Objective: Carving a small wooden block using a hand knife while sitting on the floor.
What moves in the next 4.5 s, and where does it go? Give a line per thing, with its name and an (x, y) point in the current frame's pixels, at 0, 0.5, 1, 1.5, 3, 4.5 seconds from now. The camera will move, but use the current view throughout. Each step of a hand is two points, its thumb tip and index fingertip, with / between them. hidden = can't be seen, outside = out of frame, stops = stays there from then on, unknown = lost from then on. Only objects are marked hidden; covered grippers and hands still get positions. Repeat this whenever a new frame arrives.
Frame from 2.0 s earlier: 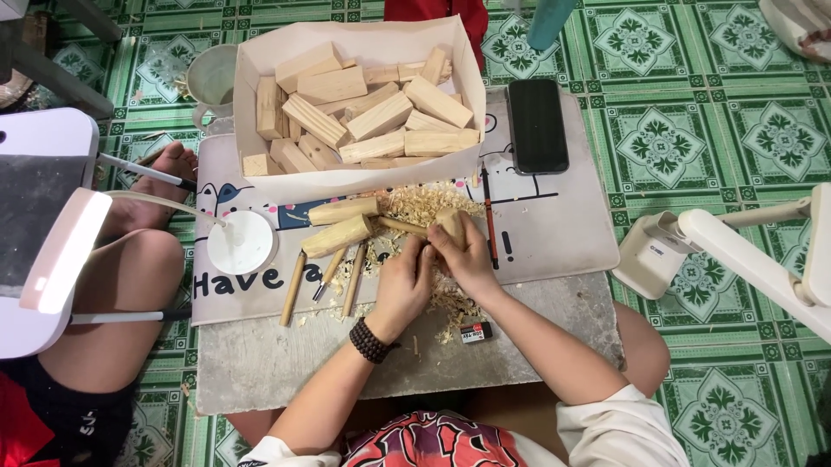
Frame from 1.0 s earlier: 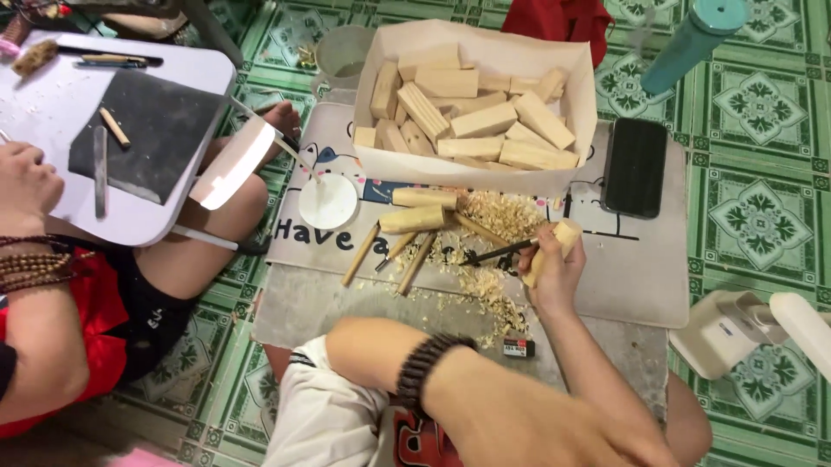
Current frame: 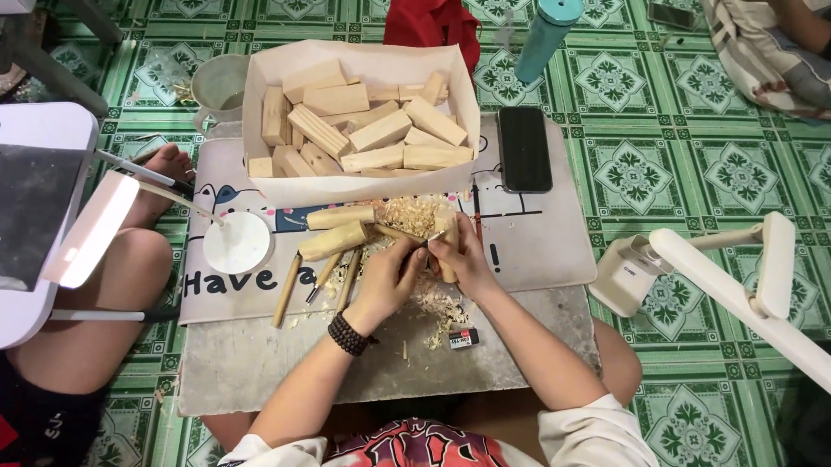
partly carved wooden block: (447, 239) (450, 233) (467, 236) (451, 245) (449, 233) (450, 230)
left hand: (425, 252)/(425, 254) (421, 253)/(414, 255) (419, 255)/(410, 259) (413, 249)/(408, 256) (423, 258)/(419, 261) (421, 257)/(418, 262)
right hand: (429, 242)/(439, 221) (431, 238)/(447, 216) (463, 219)/(453, 211) (464, 224)/(445, 201) (427, 239)/(442, 214) (425, 238)/(446, 218)

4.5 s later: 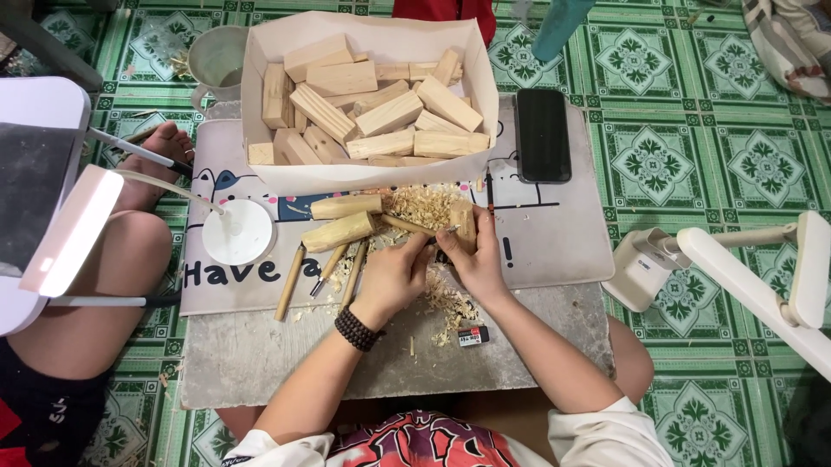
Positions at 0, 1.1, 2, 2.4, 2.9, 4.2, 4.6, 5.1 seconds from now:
right hand: (437, 232)/(459, 211) (437, 231)/(454, 218) (440, 233)/(458, 219) (439, 234)/(451, 219) (436, 232)/(446, 223) stops

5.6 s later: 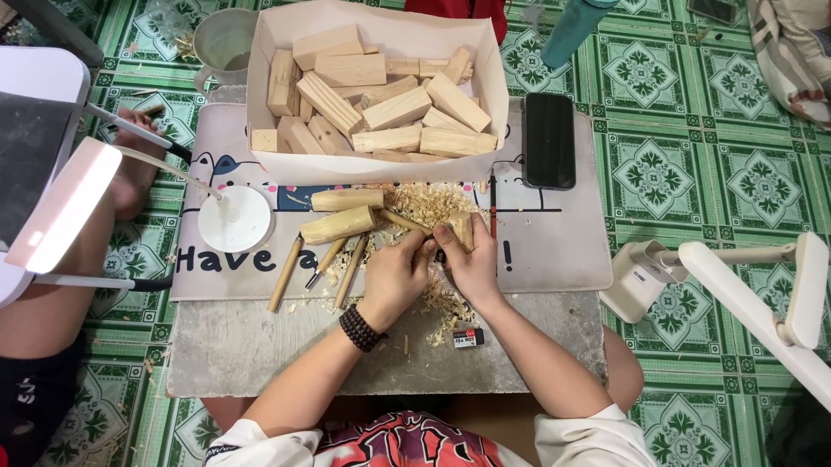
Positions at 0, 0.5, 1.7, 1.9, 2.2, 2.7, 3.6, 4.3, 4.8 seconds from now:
left hand: (435, 244)/(424, 256) (438, 243)/(436, 246) (440, 244)/(430, 252) (439, 245)/(429, 253) (438, 247)/(426, 257) (434, 243)/(422, 256) (435, 245)/(429, 245) (434, 247)/(433, 244) (440, 248)/(440, 249)
right hand: (437, 224)/(449, 236) (445, 224)/(461, 218) (440, 235)/(465, 214) (443, 237)/(464, 213) (445, 233)/(461, 208) (436, 228)/(452, 230) (444, 225)/(457, 218) (445, 225)/(459, 231) (442, 233)/(465, 217)

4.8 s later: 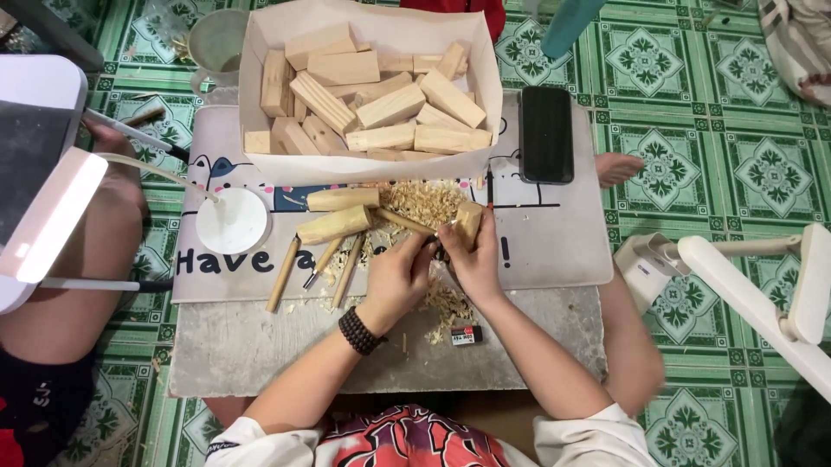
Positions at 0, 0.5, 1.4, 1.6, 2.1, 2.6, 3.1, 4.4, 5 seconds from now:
partly carved wooden block: (467, 224) (460, 231) (455, 245) (454, 241) (457, 233) (463, 229) stops
left hand: (436, 244)/(436, 245) (429, 245)/(435, 232) (435, 244)/(435, 243) (440, 246)/(434, 251) (431, 248)/(425, 246) (428, 243)/(425, 247) (430, 251)/(425, 251) (422, 246)/(426, 231) (422, 243)/(427, 237)
right hand: (437, 229)/(461, 213) (438, 222)/(452, 219) (432, 224)/(432, 232) (431, 231)/(438, 219) (429, 232)/(442, 223) (443, 222)/(448, 223) (436, 233)/(446, 217) (432, 233)/(447, 224) (432, 230)/(453, 218)

